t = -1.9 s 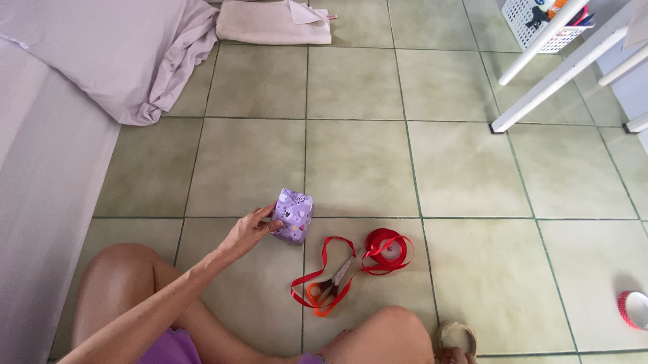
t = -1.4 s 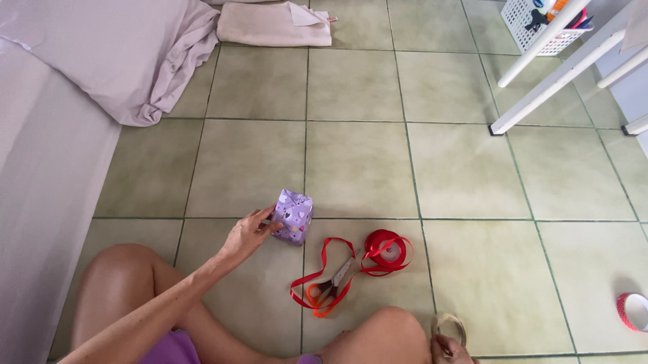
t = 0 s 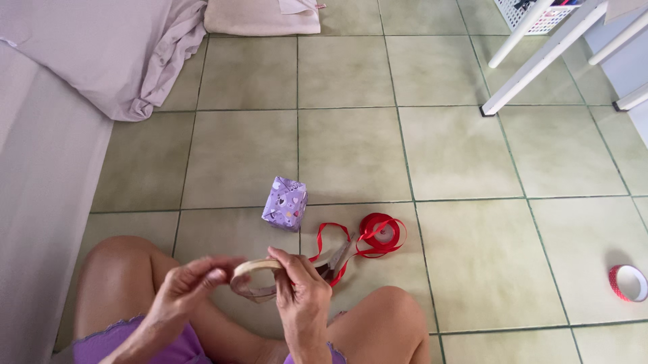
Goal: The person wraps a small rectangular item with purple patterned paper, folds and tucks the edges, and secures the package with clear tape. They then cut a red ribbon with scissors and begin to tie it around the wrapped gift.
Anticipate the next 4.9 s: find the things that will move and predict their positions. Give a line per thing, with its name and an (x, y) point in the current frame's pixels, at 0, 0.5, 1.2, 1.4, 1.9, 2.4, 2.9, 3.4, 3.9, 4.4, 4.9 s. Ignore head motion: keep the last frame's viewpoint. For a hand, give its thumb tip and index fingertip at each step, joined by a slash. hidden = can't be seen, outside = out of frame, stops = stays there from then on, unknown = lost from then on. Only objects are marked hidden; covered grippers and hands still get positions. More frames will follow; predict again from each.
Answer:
roll of clear tape: (257, 280) (245, 290) (211, 298) (217, 302) (218, 337) (232, 297) (252, 294) (241, 330) (247, 321) (243, 300) (274, 312)
orange-handled scissors: (332, 266) (332, 266) (332, 266) (332, 266) (328, 263) (300, 260) (358, 260) (258, 275) (251, 266) (240, 330) (306, 320)
left hand: (224, 275)/(239, 268) (225, 266)/(233, 264) (200, 254)/(204, 250) (205, 261)/(210, 258) (211, 292)/(218, 287) (227, 246)/(233, 246) (254, 240)/(258, 243) (240, 277)/(245, 272) (244, 296)/(249, 266) (241, 269)/(236, 241) (254, 282)/(262, 245)
right hand: (278, 265)/(274, 247) (259, 273)/(259, 255) (240, 294)/(229, 308) (319, 272)/(317, 279) (318, 263)/(330, 265) (314, 275)/(322, 243) (355, 280)/(359, 253) (244, 295)/(269, 267) (246, 278)/(264, 256) (228, 340)/(252, 314) (285, 353)/(307, 306)

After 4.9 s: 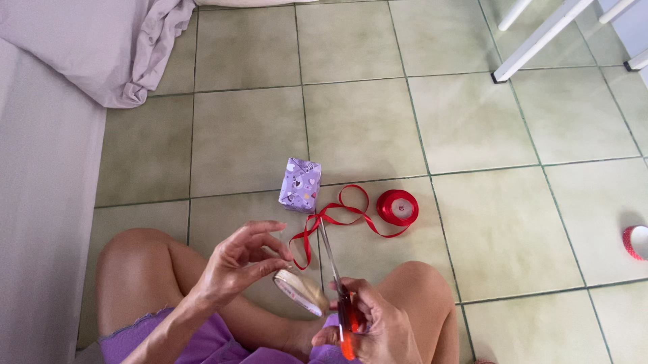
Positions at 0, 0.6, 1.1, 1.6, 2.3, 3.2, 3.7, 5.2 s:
roll of clear tape: (301, 292) (275, 259) (273, 253) (273, 263) (285, 248) stops
orange-handled scissors: (341, 298) (310, 294) (342, 284) (337, 280) (333, 269) (324, 274) (315, 278) (315, 278)
left hand: (279, 264)/(284, 226) (279, 247)/(276, 199) (277, 244)/(290, 207) (278, 255)/(293, 216) (248, 263)/(248, 226) (245, 243)/(250, 216) (256, 233)/(258, 214) (263, 170)/(258, 181)
right hand: (315, 331)/(333, 284) (282, 323)/(312, 284) (326, 325)/(345, 282) (335, 316)/(343, 286) (322, 285)/(332, 278) (265, 241)/(271, 233) (275, 235)/(277, 234) (294, 166)/(298, 138)

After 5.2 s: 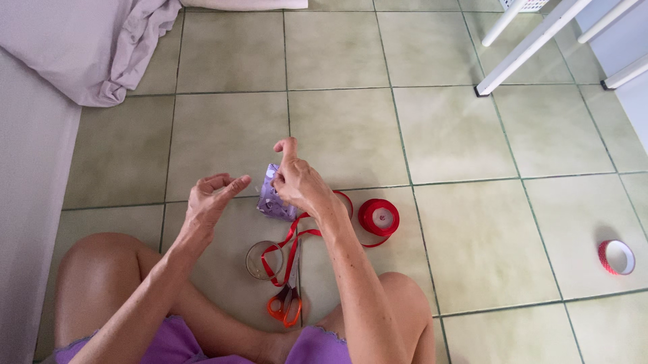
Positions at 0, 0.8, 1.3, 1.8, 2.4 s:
left hand: (247, 181)/(242, 191) (269, 202)/(262, 206) (272, 200)/(264, 206) (272, 200)/(257, 208) (272, 200)/(254, 197)
right hand: (278, 178)/(283, 149) (284, 184)/(279, 159) (281, 178)/(270, 149) (277, 186)/(279, 156) (272, 184)/(295, 160)

